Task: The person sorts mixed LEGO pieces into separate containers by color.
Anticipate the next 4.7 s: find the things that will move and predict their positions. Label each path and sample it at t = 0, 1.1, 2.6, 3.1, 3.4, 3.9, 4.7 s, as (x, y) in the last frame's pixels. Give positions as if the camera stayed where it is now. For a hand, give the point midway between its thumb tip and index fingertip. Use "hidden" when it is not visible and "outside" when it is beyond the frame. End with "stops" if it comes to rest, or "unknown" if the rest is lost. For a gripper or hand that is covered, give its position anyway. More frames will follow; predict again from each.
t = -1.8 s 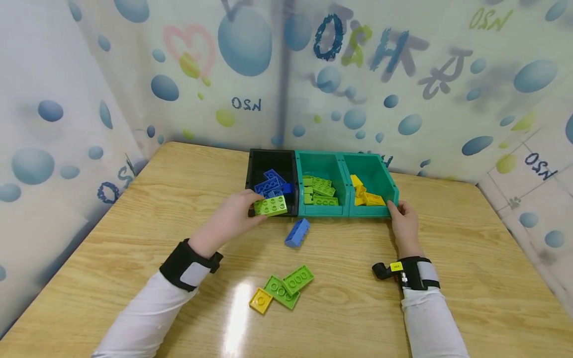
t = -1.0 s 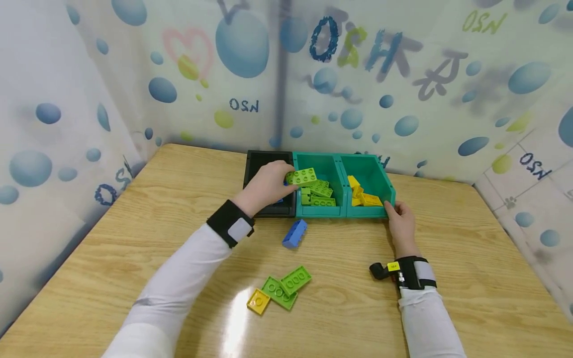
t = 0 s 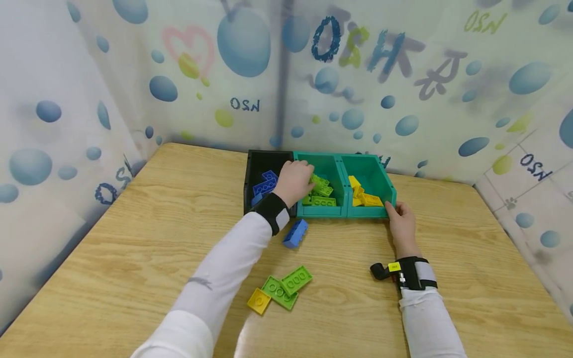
left hand: (309, 183) (306, 202) (300, 230) (298, 235) (299, 238) (296, 241) (292, 238)

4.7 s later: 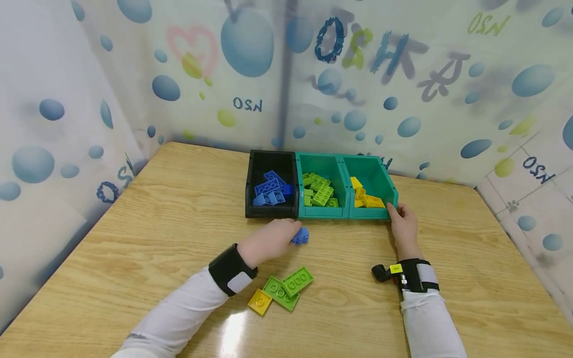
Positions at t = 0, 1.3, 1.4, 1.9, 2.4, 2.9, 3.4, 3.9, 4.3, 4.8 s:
blue brick: (300, 236) (273, 184) (276, 181) (277, 173) (272, 175) (265, 177) (258, 180) stops
left hand: (294, 238) (268, 186) (268, 183) (268, 175) (264, 175) (268, 177) (281, 193) (281, 206) (290, 220) (282, 236)

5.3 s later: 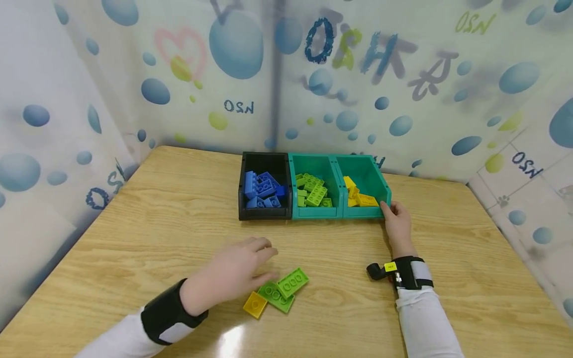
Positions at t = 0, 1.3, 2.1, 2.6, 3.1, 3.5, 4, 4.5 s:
yellow square brick: (255, 305) (255, 308) (242, 299) (241, 283) (239, 259) (243, 253) (252, 251) (274, 237)
left hand: (271, 265) (260, 307) (241, 294) (235, 283) (237, 261) (241, 255) (250, 253) (272, 240)

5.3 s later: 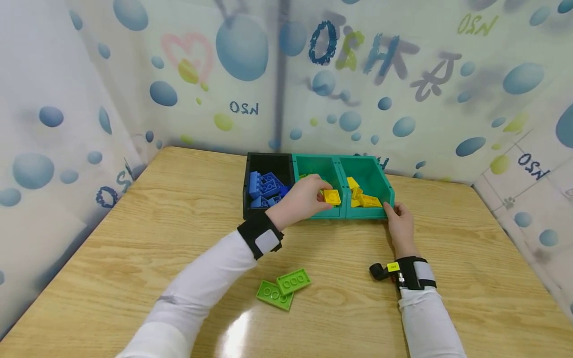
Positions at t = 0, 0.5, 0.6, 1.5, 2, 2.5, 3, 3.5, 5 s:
yellow square brick: (331, 197) (341, 193) (346, 193) hidden hidden (360, 190) stops
left hand: (328, 199) (337, 194) (340, 195) (350, 193) (352, 201) (358, 206) (352, 220) (346, 245) (312, 274)

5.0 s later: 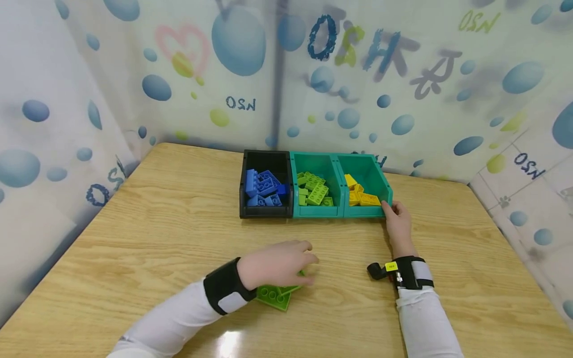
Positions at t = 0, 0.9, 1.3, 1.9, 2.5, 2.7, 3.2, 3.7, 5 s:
lime green 2x4 brick: (290, 287) (299, 281) (302, 279) (304, 257) (297, 237) (298, 233) (310, 199) (317, 179) hidden
left hand: (310, 275) (297, 285) (299, 282) (302, 259) (297, 240) (297, 234) (308, 201) (316, 178) (315, 180)

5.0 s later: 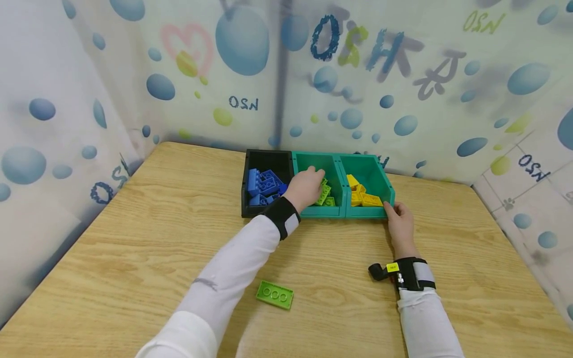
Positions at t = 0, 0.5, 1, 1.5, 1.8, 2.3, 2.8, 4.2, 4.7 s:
left hand: (317, 180) (314, 182) (316, 183) (316, 181) (313, 187) (303, 207) (296, 219) (275, 268) (278, 296)

